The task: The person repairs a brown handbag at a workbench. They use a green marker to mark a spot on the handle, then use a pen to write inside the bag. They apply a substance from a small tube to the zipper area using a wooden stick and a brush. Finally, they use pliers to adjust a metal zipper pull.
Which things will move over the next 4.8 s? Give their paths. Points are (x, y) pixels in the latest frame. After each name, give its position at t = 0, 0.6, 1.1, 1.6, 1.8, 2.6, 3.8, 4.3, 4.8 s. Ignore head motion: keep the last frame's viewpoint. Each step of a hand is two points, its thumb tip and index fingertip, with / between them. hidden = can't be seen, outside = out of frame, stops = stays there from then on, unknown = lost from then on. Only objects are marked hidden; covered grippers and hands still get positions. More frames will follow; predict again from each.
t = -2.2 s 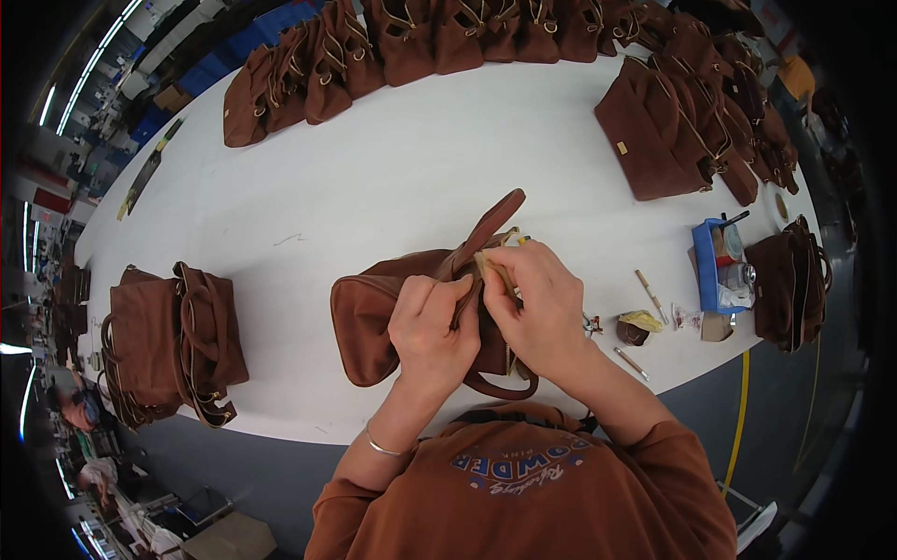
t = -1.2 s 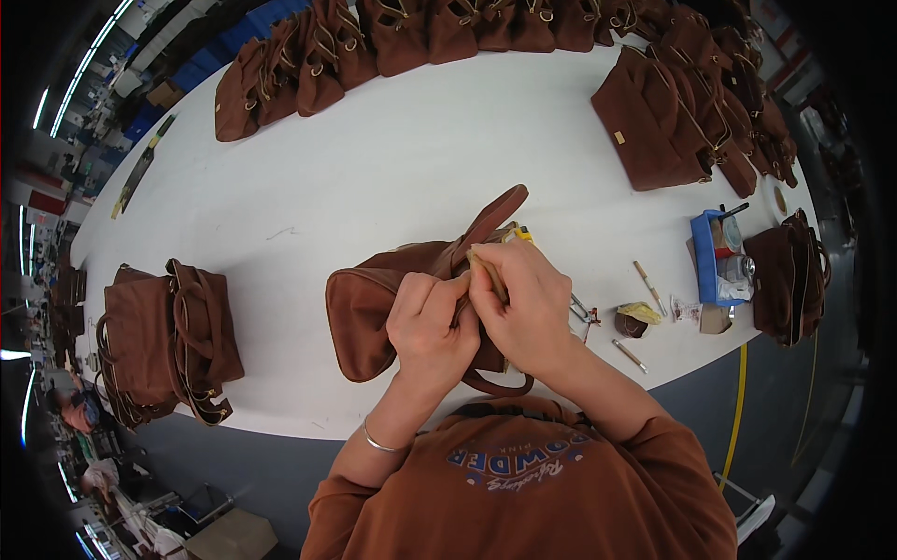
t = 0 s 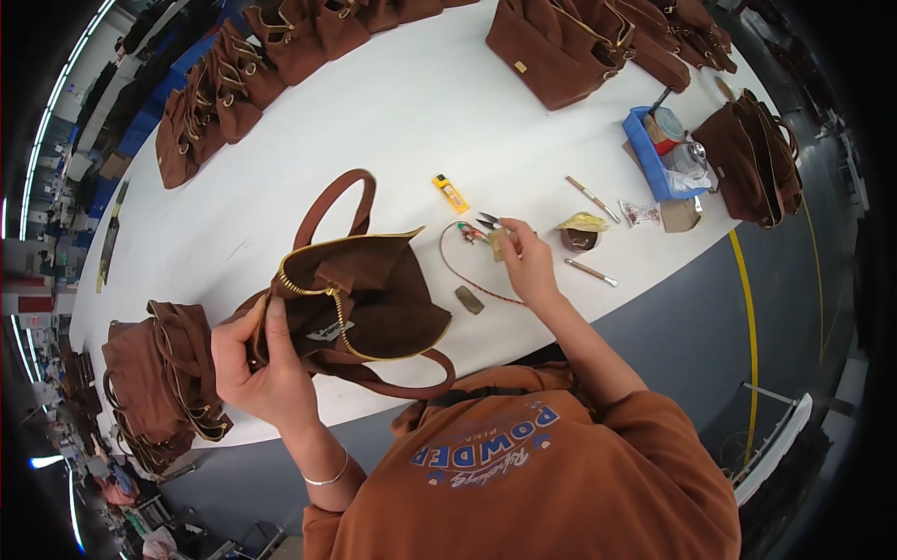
brown handbag with gold zipper: (343, 305) (412, 274) (411, 279) (390, 290) (391, 292) (375, 317) (352, 325) stops
short wooden-handled brush: (590, 272) (590, 272) (581, 275) (720, 177) (722, 152) (714, 134) (426, 255) (442, 252) (433, 245)
left hand: (274, 304)/(263, 305) (341, 251)/(332, 258) (346, 249)/(336, 253) (350, 251)/(341, 257) (354, 258)/(345, 262) (377, 278)/(367, 278) (391, 293)/(382, 288) stops
right hand: (502, 240)/(504, 222) (619, 191)/(616, 181) (590, 280)/(588, 275) (707, 176)/(711, 176) (712, 153)/(717, 154) (704, 138)/(708, 142) (406, 267)/(417, 260) (423, 262)/(428, 255) (426, 249)/(428, 245)

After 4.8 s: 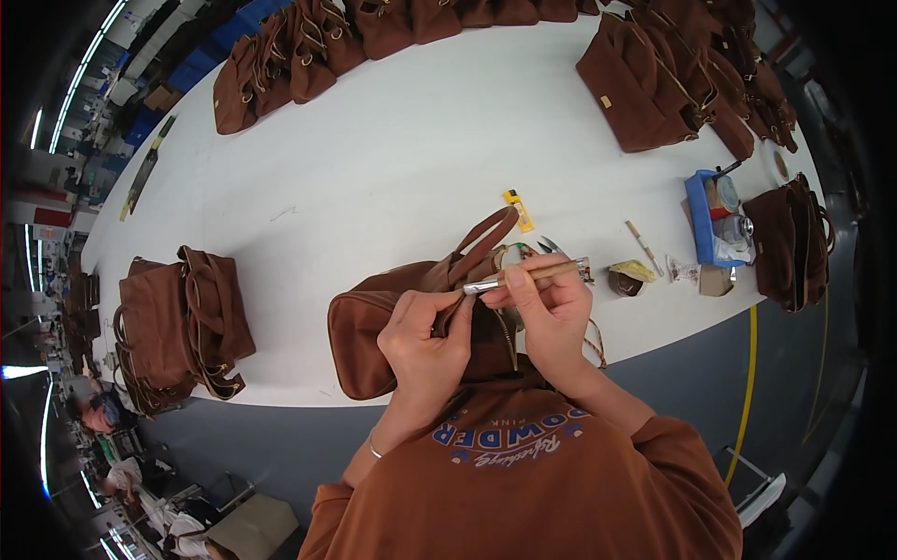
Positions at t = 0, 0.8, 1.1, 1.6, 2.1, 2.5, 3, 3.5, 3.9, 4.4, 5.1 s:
short wooden-handled brush: (527, 276) (522, 314) (518, 309) (527, 298) (530, 293) (536, 275) (514, 281) (516, 281) (523, 284) (536, 267) (521, 276)
right hand: (514, 275)/(514, 270) (491, 302)/(506, 299) (488, 305)/(500, 301) (496, 294)/(506, 289) (497, 290)/(510, 287) (502, 276)/(514, 276) (487, 282)/(501, 279) (488, 282)/(502, 281) (498, 285)/(512, 284) (506, 267)/(512, 266) (498, 275)/(504, 274)

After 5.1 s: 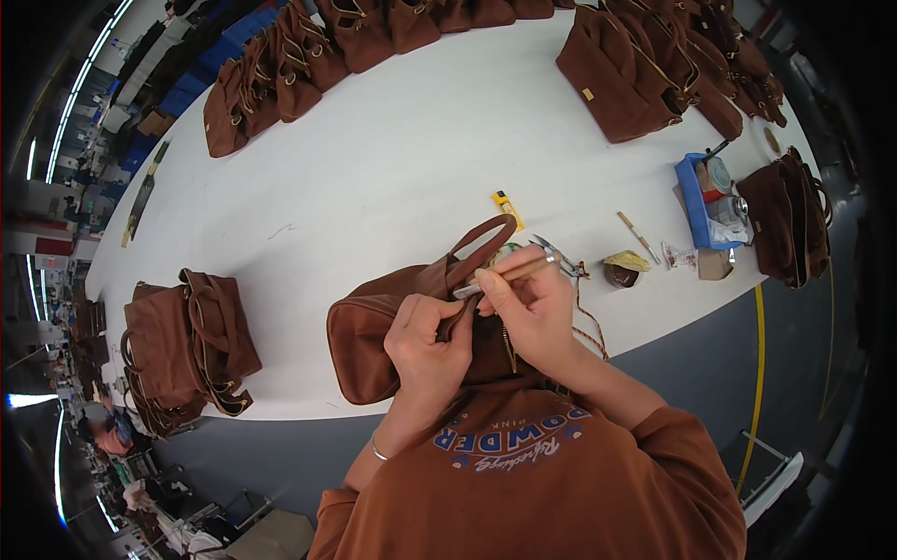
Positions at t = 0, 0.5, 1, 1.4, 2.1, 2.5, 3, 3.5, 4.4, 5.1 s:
short wooden-handled brush: (507, 276) (531, 283) (500, 274) (527, 275) (509, 290) (516, 292) (521, 275) (556, 275) (547, 277) (547, 277)
gray eraser block: hidden hidden hidden hidden hidden hidden hidden (515, 314) (513, 312) (454, 329)
left hand: (467, 306)/(457, 309) (464, 302)/(453, 305) (466, 302)/(453, 304) (463, 298)/(451, 301) (467, 299)/(459, 290) (466, 300)/(459, 289) (466, 297)/(456, 291) (458, 293)/(448, 287) (453, 297)/(443, 292) (455, 295)/(448, 287)
right hand: (484, 276)/(490, 275) (498, 288)/(506, 283) (483, 278)/(483, 271) (501, 278)/(505, 272) (484, 281)/(492, 274) (489, 292)/(497, 284) (493, 274)/(501, 267) (550, 278)/(557, 279) (513, 305)/(522, 297) (456, 292)/(466, 276)

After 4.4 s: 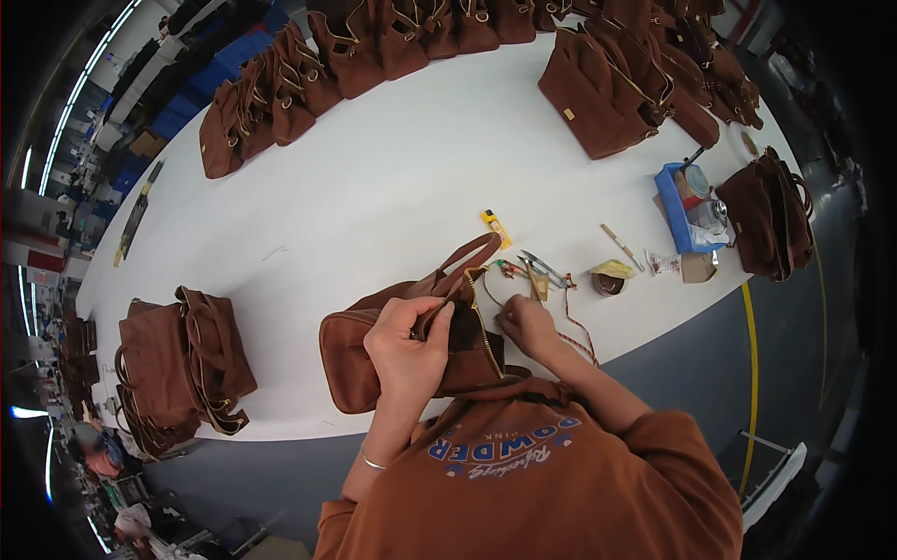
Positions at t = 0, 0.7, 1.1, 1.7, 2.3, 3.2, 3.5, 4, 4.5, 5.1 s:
brown handbag with gold zipper: (413, 343) (415, 349) (432, 352) (428, 345) (426, 345) (425, 330) (423, 323) (423, 323) (408, 315) (410, 312)
gray eraser block: (505, 322) (454, 326) hidden hidden hidden hidden hidden hidden (494, 215) (464, 232)
left hand: (447, 308)/(437, 303) (449, 306)/(442, 299) (466, 310)/(459, 301) (442, 302)/(431, 302) (447, 306)/(435, 309) (446, 301)/(442, 301) (446, 294)/(439, 297) (449, 288)/(439, 291) (450, 282)/(440, 283) (448, 284)/(439, 283)
right hand: (503, 318)/(512, 310) (450, 303)/(459, 286) (455, 267)/(464, 254) (440, 289)/(446, 281) (423, 274)/(430, 272) (443, 268)/(447, 261) (443, 264)/(448, 261) (446, 256)/(451, 254) (479, 207)/(467, 219) (458, 254)/(457, 252)

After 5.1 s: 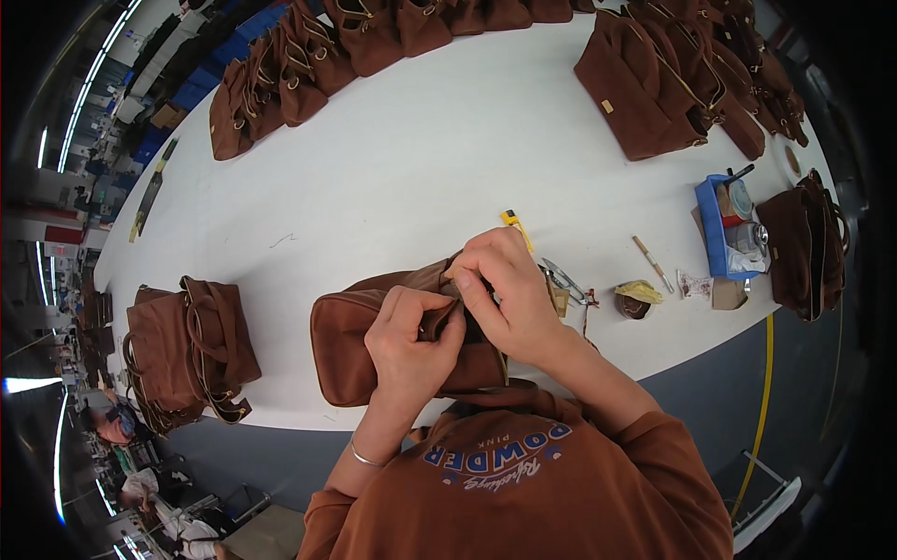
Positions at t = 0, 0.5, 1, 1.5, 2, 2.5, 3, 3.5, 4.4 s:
brown handbag with gold zipper: (406, 336) (406, 336) (408, 335) (406, 332) (408, 334) (347, 275) (378, 288) (393, 289) (413, 288)
gray eraser block: (460, 283) (469, 271) (488, 265) (507, 259) (481, 279) (453, 300) (423, 322) (474, 283) (508, 273)
left hand: (452, 307)/(442, 307) (463, 317)/(458, 322) (459, 314)/(454, 318) (455, 306)/(441, 307) (452, 299)/(439, 290) (256, 271)/(256, 271) (314, 298)/(298, 280) (419, 325)/(395, 304) (453, 302)/(450, 303)
right hand: (464, 279)/(463, 275) (457, 250)/(455, 258) (456, 280)/(456, 278) (508, 223)/(488, 235) (471, 261)/(469, 259) (493, 283)/(481, 277) (398, 291)/(394, 264) (446, 247)/(448, 259) (490, 234)/(488, 250)

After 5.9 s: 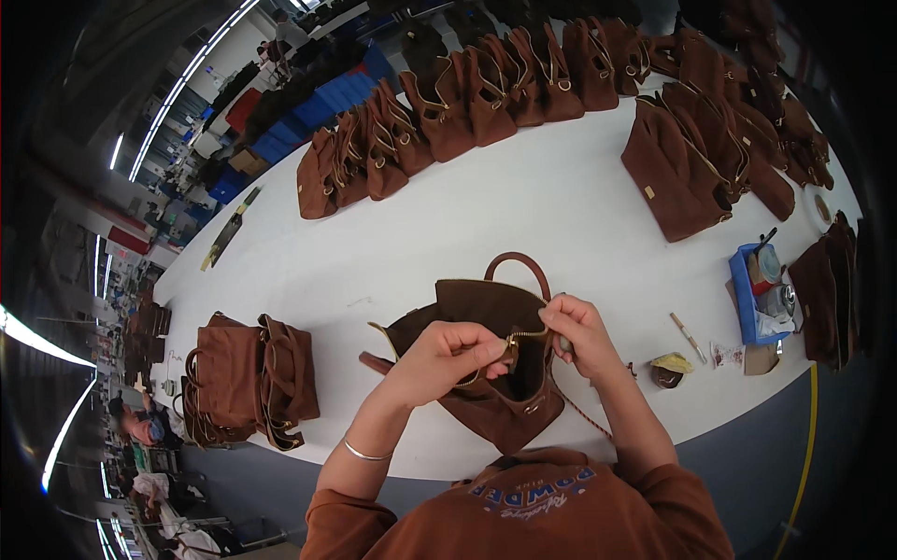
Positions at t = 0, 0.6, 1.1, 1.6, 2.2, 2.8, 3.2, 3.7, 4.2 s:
brown handbag with gold zipper: (479, 357) (494, 342) stops
gray eraser block: (565, 342) (580, 349) (554, 386) (547, 382) (550, 380) (565, 373) (557, 379) stops
left hand: (502, 346)/(506, 359) (509, 330)/(521, 334) (523, 340)/(532, 342) (529, 343)/(539, 343) (531, 338)/(542, 343) (524, 325)/(540, 332) (521, 320)/(535, 328) (533, 335)/(540, 329) (535, 336)/(543, 330)
right hand: (542, 312)/(546, 326) (571, 315)/(562, 313) (539, 354)/(533, 360) (542, 357)/(543, 363) (546, 359)/(548, 356) (563, 352)/(565, 356) (554, 355)/(553, 356) (548, 352)/(547, 348) (545, 354)/(547, 346)

